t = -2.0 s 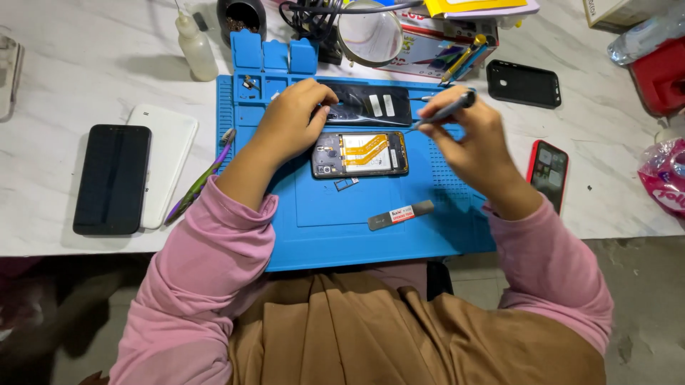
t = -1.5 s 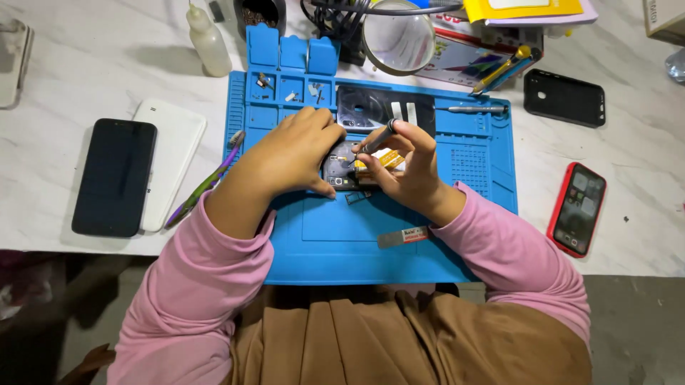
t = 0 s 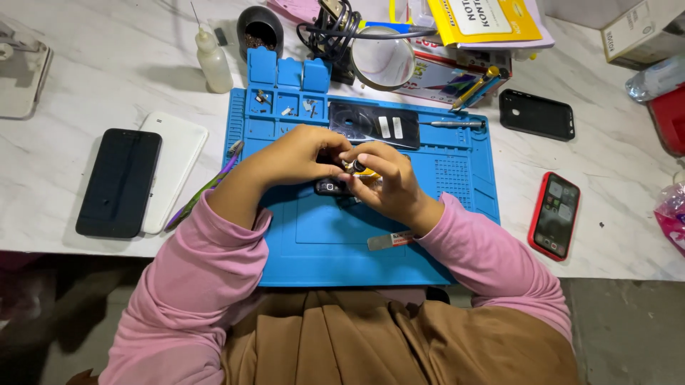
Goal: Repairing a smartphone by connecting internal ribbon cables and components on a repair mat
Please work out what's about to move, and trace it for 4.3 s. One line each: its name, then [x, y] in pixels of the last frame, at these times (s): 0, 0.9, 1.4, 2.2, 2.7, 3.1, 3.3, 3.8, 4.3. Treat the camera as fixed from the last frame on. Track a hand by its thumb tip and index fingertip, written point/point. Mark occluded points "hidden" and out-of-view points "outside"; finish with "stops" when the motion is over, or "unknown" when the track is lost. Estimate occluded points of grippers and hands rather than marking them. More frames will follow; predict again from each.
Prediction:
gray precision screwdriver: [356, 167] [354, 155] [357, 153] [356, 156] [358, 151] [364, 152] [367, 152] [383, 144] [365, 152]
left hand: [346, 178]/[347, 164] [357, 174]/[345, 163] [356, 179]/[343, 165] [338, 165]/[333, 161] [340, 177]/[335, 173] [339, 177]/[336, 173] [341, 174]/[339, 169] [348, 164]/[341, 167] [338, 160]/[337, 153]
right hand: [339, 175]/[355, 154] [350, 163]/[360, 148] [352, 163]/[365, 149] [355, 159]/[367, 139] [354, 156]/[368, 132] [363, 159]/[374, 135] [362, 159]/[368, 138] [374, 151]/[382, 130] [363, 157]/[377, 131]

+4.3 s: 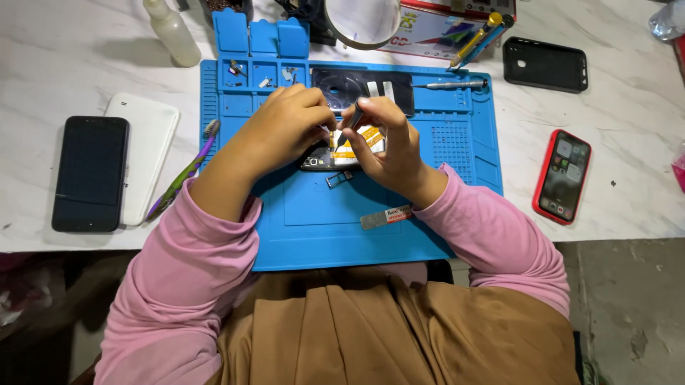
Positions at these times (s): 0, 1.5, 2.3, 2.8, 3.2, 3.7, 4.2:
gray precision screwdriver: [350, 124] [342, 137] [339, 146] [332, 153] [343, 152] stops
left hand: [325, 134]/[323, 126] [331, 147]/[327, 144] [329, 138]/[323, 147] [327, 170]/[322, 168] [340, 177]/[329, 160] [345, 160]/[332, 163] [348, 178]/[335, 159]
right hand: [348, 129]/[361, 99] [333, 147]/[346, 124] [333, 159]/[342, 143] [331, 159]/[329, 147] [336, 165]/[345, 150] [337, 157]/[349, 146] [335, 162]/[345, 152]

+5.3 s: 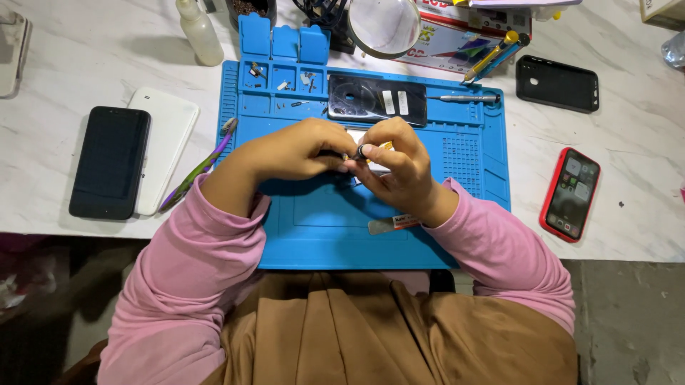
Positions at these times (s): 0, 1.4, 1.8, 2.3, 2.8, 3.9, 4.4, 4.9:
gray precision screwdriver: [360, 154] [352, 151] [349, 151] [357, 151] [380, 136] [379, 135] [357, 148] [355, 148]
left hand: [353, 171]/[347, 170] [336, 172]/[333, 160] [338, 169]/[329, 162] [339, 170]/[334, 166] [337, 166]/[334, 166] [343, 161]/[336, 159] [336, 159]/[333, 156] [333, 159]/[335, 158]
right hand: [350, 161]/[360, 153] [351, 159]/[349, 137] [344, 162]/[353, 133] [354, 154]/[361, 131] [374, 139]/[392, 121] [370, 140]/[389, 121] [348, 155]/[353, 135] [349, 155]/[352, 133]

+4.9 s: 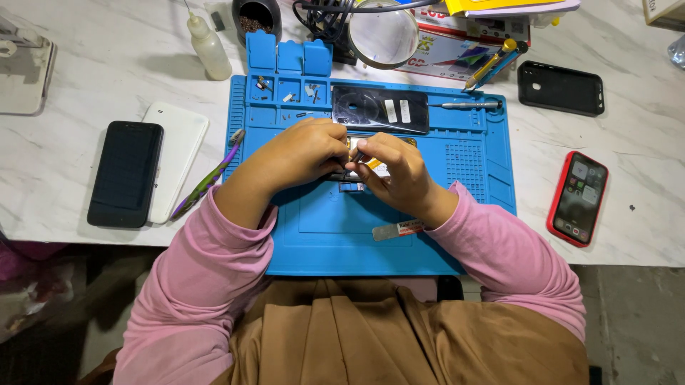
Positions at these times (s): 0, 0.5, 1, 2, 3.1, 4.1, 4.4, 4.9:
gray precision screwdriver: [358, 155] [353, 159] [349, 161] [362, 153] [369, 150] [392, 122] stops
right hand: [352, 162]/[354, 141] [347, 169]/[346, 153] [345, 175]/[348, 143] [355, 164]/[363, 140] [360, 157]/[370, 132] [381, 132]/[391, 104] stops

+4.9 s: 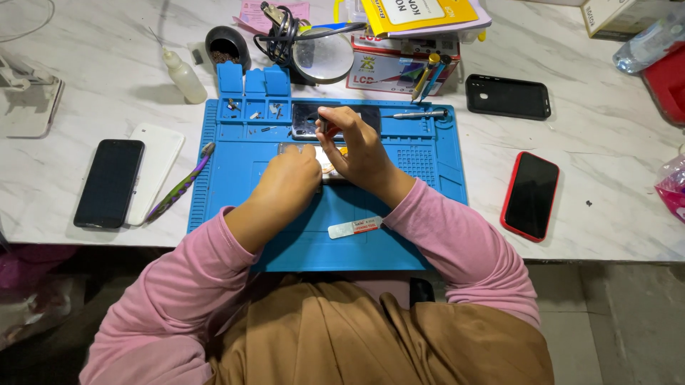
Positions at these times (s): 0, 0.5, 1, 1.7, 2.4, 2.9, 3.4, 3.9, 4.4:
gray precision screwdriver: [324, 125] [322, 126] [322, 126] [322, 126] [322, 127] [321, 129] [319, 129] [317, 132] [314, 138]
left hand: [302, 169]/[302, 173] [307, 166]/[302, 172] [302, 175]/[303, 182] [308, 173]/[305, 173] [308, 179]/[304, 169] [294, 171]/[289, 178] [301, 168]/[297, 178] [306, 170]/[302, 171] [284, 188]/[273, 187]

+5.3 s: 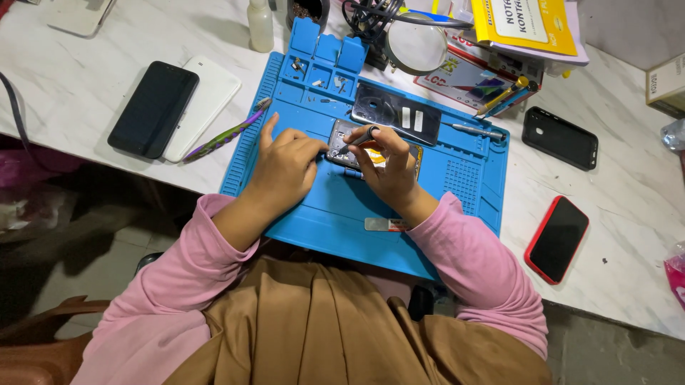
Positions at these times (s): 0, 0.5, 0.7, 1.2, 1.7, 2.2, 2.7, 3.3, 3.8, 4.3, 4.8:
gray precision screwdriver: [360, 139] [354, 143] [353, 144] [353, 144] [349, 145] [349, 139] [354, 125] [343, 128] [344, 130] [344, 134] [346, 137]
left hand: [315, 157]/[325, 150] [315, 161]/[326, 154] [316, 161]/[325, 155] [336, 158]/[341, 152] [334, 158]/[342, 151] [342, 152]/[352, 147] [345, 140]/[355, 139] [337, 142]/[347, 137] [340, 141]/[347, 139] [347, 148]/[340, 146] [342, 149]/[348, 148]
right hand: [351, 148]/[372, 129] [346, 152]/[366, 134] [345, 155]/[364, 136] [345, 153]/[364, 137] [340, 155]/[356, 139] [342, 149]/[352, 129] [343, 139]/[360, 112] [333, 140]/[349, 111] [332, 142]/[347, 114] [332, 146]/[347, 126] [332, 146]/[347, 126]

